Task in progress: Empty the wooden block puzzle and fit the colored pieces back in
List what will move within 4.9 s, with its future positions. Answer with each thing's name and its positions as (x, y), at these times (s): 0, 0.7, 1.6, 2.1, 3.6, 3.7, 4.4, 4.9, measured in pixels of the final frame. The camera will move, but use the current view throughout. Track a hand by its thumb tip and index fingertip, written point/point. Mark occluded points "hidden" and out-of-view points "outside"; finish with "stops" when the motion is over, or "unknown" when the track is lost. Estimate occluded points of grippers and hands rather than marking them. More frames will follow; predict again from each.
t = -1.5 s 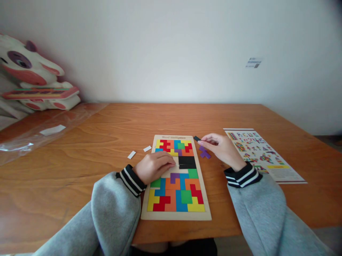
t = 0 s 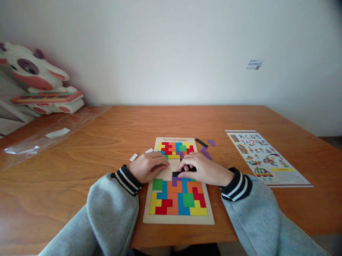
small white rectangular piece: hidden hidden hidden hidden (165, 166) (165, 166) (185, 143) (200, 135)
left hand: (166, 166)/(170, 167) (167, 168)/(172, 167) (175, 186)/(181, 183) (171, 173)/(176, 167) (160, 172)/(166, 165) (161, 172)/(166, 165) (140, 148)/(142, 149) (146, 157)/(146, 147)
right hand: (177, 177)/(178, 173) (184, 167)/(185, 167) (184, 174)/(187, 172) (197, 143)/(198, 145) (166, 168)/(170, 166) (165, 169)/(170, 166) (184, 145)/(189, 145) (199, 137)/(200, 136)

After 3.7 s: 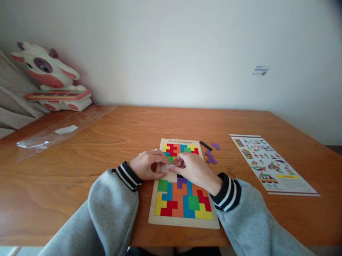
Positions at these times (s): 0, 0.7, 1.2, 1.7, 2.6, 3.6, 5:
purple L-shaped piece: (215, 146) (215, 146) (215, 146) (215, 146) (215, 144) (180, 166) (184, 163)
small white rectangular piece: (170, 166) (190, 144) (205, 137) (180, 156) (172, 143) (176, 148) (177, 148)
left hand: (166, 173)/(171, 166) (146, 148)/(147, 148) (152, 156)/(151, 147) (178, 162)/(180, 155) (173, 145)/(172, 143) (176, 150)/(176, 148) (177, 150)/(176, 151)
right hand: (169, 169)/(175, 167) (190, 147)/(194, 147) (205, 139)/(205, 139) (181, 157)/(182, 156) (215, 146)/(216, 145) (178, 163)/(179, 164) (207, 147)/(206, 148)

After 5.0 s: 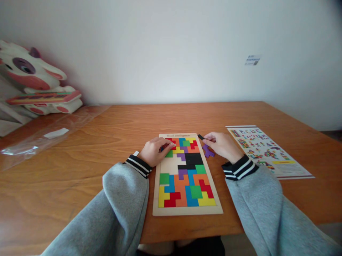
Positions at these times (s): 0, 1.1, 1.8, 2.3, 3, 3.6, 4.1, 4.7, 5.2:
black bar piece: (203, 139) (208, 136) (172, 159) (168, 173) stops
small white rectangular piece: (173, 144) (167, 138) (168, 138) (170, 139) (179, 148) (179, 147) (179, 163) stops
small white rectangular piece: hidden hidden hidden hidden (176, 147) (175, 146) (174, 147) (160, 130) (154, 135)
left hand: (173, 146)/(173, 146) (169, 137)/(168, 140) (169, 137)/(169, 140) (170, 138)/(170, 141) (177, 148)/(178, 151) (176, 147)/(179, 147) (173, 149)/(174, 147) (157, 132)/(158, 131) (155, 140)/(155, 133)
right hand: (204, 140)/(203, 141) (210, 138)/(206, 134) (177, 162)/(174, 158) (169, 173)/(171, 174) (181, 151)/(179, 145) (182, 149)/(180, 146) (179, 162)/(180, 163) (202, 137)/(202, 138) (206, 154)/(204, 148)

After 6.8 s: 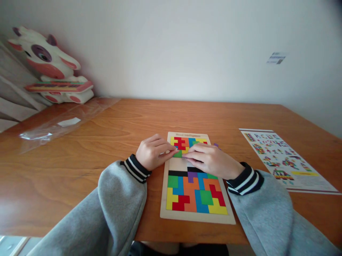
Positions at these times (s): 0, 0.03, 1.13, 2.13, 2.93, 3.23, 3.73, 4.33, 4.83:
small white rectangular piece: (147, 150) (147, 150) (147, 150) (147, 150) (147, 150) (147, 150) (145, 150) (149, 150) (180, 157)
small white rectangular piece: (176, 149) (176, 149) (176, 150) (173, 166) stops
left hand: (177, 151)/(175, 150) (177, 151)/(175, 151) (177, 152)/(175, 152) (173, 166)/(178, 165) (173, 160)/(172, 164) (160, 150)/(163, 147) (146, 153)/(149, 146) (151, 154)/(152, 144) (180, 162)/(184, 154)
right hand: (188, 160)/(183, 159) (188, 160)/(183, 160) (189, 162)/(182, 159) (219, 149)/(217, 144) (220, 148)/(217, 142) (218, 149)/(217, 144) (217, 149)/(214, 144) (216, 148)/(214, 144) (215, 147)/(213, 145)

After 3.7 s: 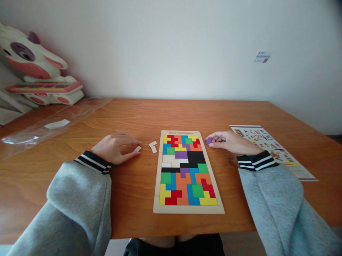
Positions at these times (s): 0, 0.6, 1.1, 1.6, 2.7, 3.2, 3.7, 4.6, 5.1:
purple L-shaped piece: (209, 141) (208, 140) (208, 140) (207, 139) (208, 134) (182, 145) (172, 159) (175, 160) (175, 160)
small white rectangular piece: (137, 149) (141, 149) (172, 155) (177, 161) (177, 162) (176, 165) stops
left hand: (139, 152)/(142, 146) (144, 153)/(145, 144) (172, 159)/(176, 152) (175, 163)/(179, 163) (174, 172)/(178, 171) (168, 151)/(171, 150) (166, 153)/(169, 150) (155, 151)/(166, 147) (156, 152)/(159, 148)
right hand: (209, 145)/(206, 141) (207, 144)/(206, 141) (206, 143)/(205, 142) (206, 143)/(205, 142) (207, 138)/(205, 129) (182, 148)/(176, 142) (174, 159)/(166, 155) (185, 138)/(181, 136) (196, 129)/(193, 128)

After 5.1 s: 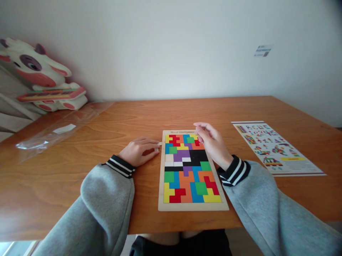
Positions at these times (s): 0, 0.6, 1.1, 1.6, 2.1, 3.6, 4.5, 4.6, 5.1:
small white rectangular piece: (159, 144) (159, 144) (159, 144) hidden hidden (160, 143) (169, 154) stops
small white rectangular piece: (157, 149) (162, 152) (167, 154) (172, 157) stops
left hand: (158, 151)/(161, 147) (160, 150)/(166, 148) (166, 157)/(168, 157) (172, 168)/(174, 161) (170, 165)/(176, 154) (157, 146)/(159, 143) (169, 160)/(172, 155) (169, 162)/(173, 156) (168, 165)/(171, 155)
right hand: (197, 127)/(194, 126) (210, 122)/(210, 120) (207, 123)/(208, 121) (205, 124)/(206, 122) (203, 126)/(203, 123) (200, 127)/(200, 126) (199, 128)/(199, 127) stops

